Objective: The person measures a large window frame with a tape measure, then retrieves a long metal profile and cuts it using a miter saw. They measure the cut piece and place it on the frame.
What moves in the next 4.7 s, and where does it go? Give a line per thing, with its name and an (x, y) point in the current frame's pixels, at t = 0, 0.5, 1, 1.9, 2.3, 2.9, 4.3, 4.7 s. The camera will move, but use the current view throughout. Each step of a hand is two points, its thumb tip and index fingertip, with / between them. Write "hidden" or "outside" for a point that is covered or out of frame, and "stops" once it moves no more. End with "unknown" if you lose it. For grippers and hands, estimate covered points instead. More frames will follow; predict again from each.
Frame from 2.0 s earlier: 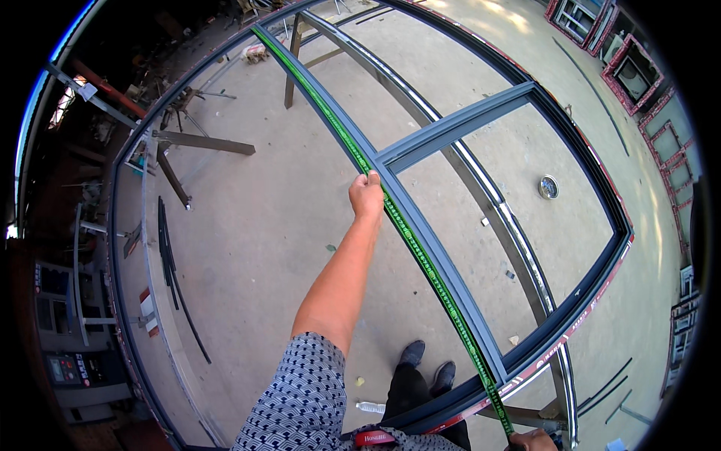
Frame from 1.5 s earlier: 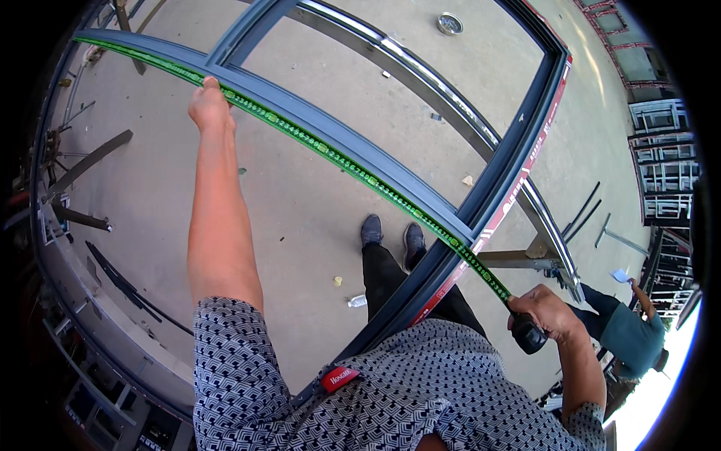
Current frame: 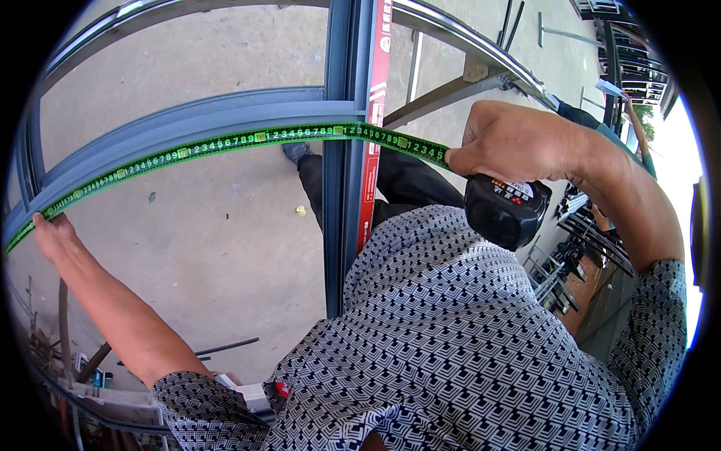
black tape measure with green blade: (506, 210) (501, 219) (498, 224) (496, 227) (496, 229) (494, 227) (481, 235) (475, 239)
right hand: (466, 166)/(484, 170) (466, 164)/(487, 175) (462, 165)/(480, 170) (461, 177)/(467, 178) (458, 174)/(480, 179) (462, 177)/(471, 182) (462, 179)/(474, 183) (454, 174)/(469, 178)

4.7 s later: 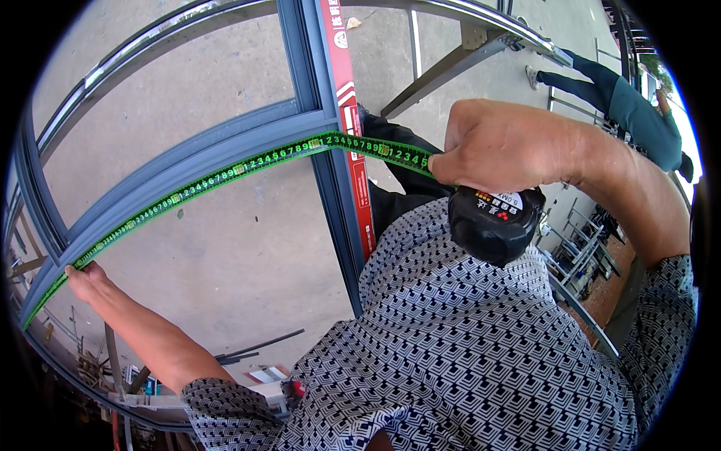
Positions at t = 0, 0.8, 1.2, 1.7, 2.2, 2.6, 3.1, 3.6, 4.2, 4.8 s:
right hand: (446, 168)/(470, 167) (447, 173)/(474, 175) (450, 175)/(472, 174) (451, 176)/(475, 177) (455, 183)/(462, 181) (456, 182)/(464, 182) (449, 173)/(474, 179) stops

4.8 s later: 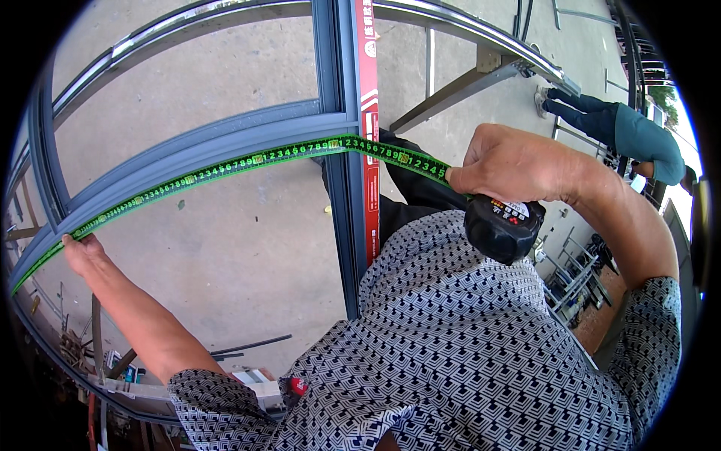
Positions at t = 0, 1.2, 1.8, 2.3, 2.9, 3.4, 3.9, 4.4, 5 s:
black tape measure with green blade: (502, 228) (495, 203) (484, 205) (441, 203) (392, 190) (377, 182) (395, 182) (466, 198) (496, 208)
left hand: (65, 237)/(68, 224) (67, 229)/(70, 220) (64, 241)/(67, 234) (52, 282)/(56, 280) (56, 263)/(59, 260) (55, 264)/(58, 259) (30, 265)/(32, 257) (43, 137)/(62, 124) (440, 50)/(433, 65)
right hand: (462, 181)/(482, 194) (453, 164)/(476, 193) (459, 177)/(467, 185) (453, 222)/(444, 202) (407, 210)/(399, 194) (379, 198)/(378, 193) (401, 198)/(397, 196) (463, 203)/(453, 200) (478, 201)/(467, 202)

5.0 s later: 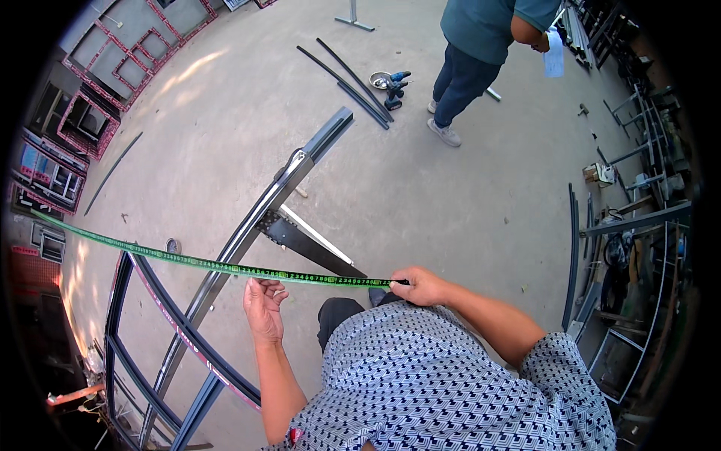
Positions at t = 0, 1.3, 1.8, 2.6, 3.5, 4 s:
black tape measure with green blade: (402, 283) (426, 221) (438, 156) (328, 89) (178, 119) (129, 155)
left hand: (251, 280)/(267, 274) (334, 196)/(329, 201) (327, 222)/(325, 230) (252, 167)/(260, 174) (207, 215)/(214, 215) (98, 247)/(102, 246)
right hand: (393, 285)/(394, 288) (419, 217)/(420, 225) (425, 153)/(430, 160) (319, 91)/(323, 93) (171, 125)/(172, 125) (125, 161)/(127, 161)

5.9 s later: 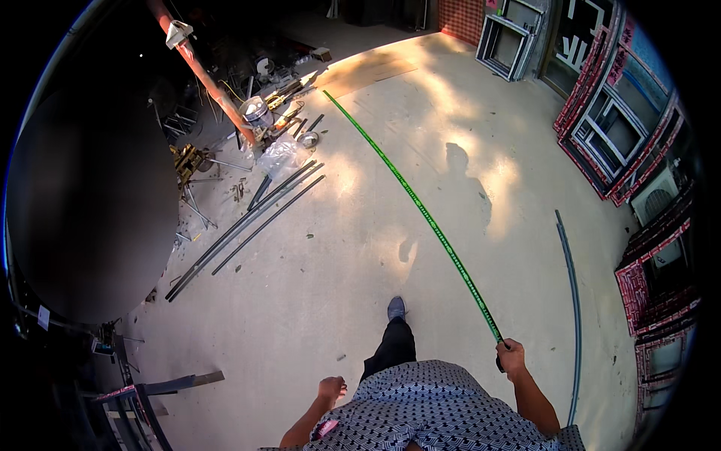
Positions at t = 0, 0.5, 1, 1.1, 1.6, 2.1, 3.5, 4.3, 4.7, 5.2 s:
black tape measure with green blade: (501, 360) (501, 265) (496, 130) (494, 125) (463, 90) (438, 44) (402, 1) outside outside (330, 8)
left hand: (345, 383)/(343, 384) (364, 184)/(365, 192) (368, 199)/(369, 202) (370, 187)/(371, 191) (371, 65)/(372, 70) (372, 90)/(373, 88) (348, 12)/(351, 15) (331, 33)/(333, 32) (334, 32)/(334, 31) (320, 41)/(321, 41)
right hand: (500, 344)/(498, 350) (496, 252)/(496, 259) (491, 126)/(492, 129) (486, 121)/(488, 125) (459, 90)/(459, 90) (433, 44)/(434, 44) (409, 13)/(410, 13) (415, 3)/(414, 3) (387, 2)/(390, 3) (333, 11)/(336, 11)

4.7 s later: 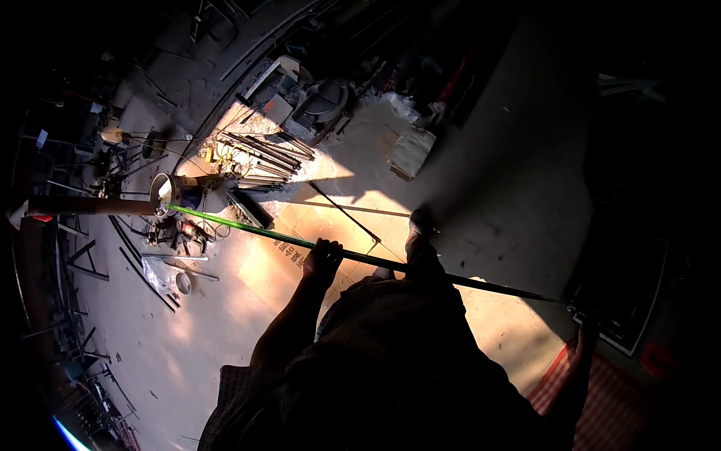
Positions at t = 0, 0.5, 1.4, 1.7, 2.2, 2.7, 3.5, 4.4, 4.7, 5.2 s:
black tape measure with green blade: (577, 312) (552, 141) (431, 14) (402, 8) (384, 41) (382, 61) (387, 95) (389, 120) (390, 121) (391, 127)
left hand: (353, 245)/(350, 247) (289, 229)/(298, 227) (246, 219)/(249, 217) (242, 235)/(247, 229) (354, 136)/(361, 147) (398, 111)/(399, 118) (366, 113)/(368, 119) (336, 96)/(331, 103) (335, 102)/(331, 108) (333, 110)/(330, 115)
right hand: (596, 322)/(596, 327) (554, 152)/(558, 162) (432, 18)/(439, 20) (397, 9)/(403, 7) (382, 40)/(387, 41) (381, 61)/(388, 61) (384, 96)/(390, 97) (382, 126)/(385, 127) (382, 127)/(385, 125) (384, 129)/(384, 131)

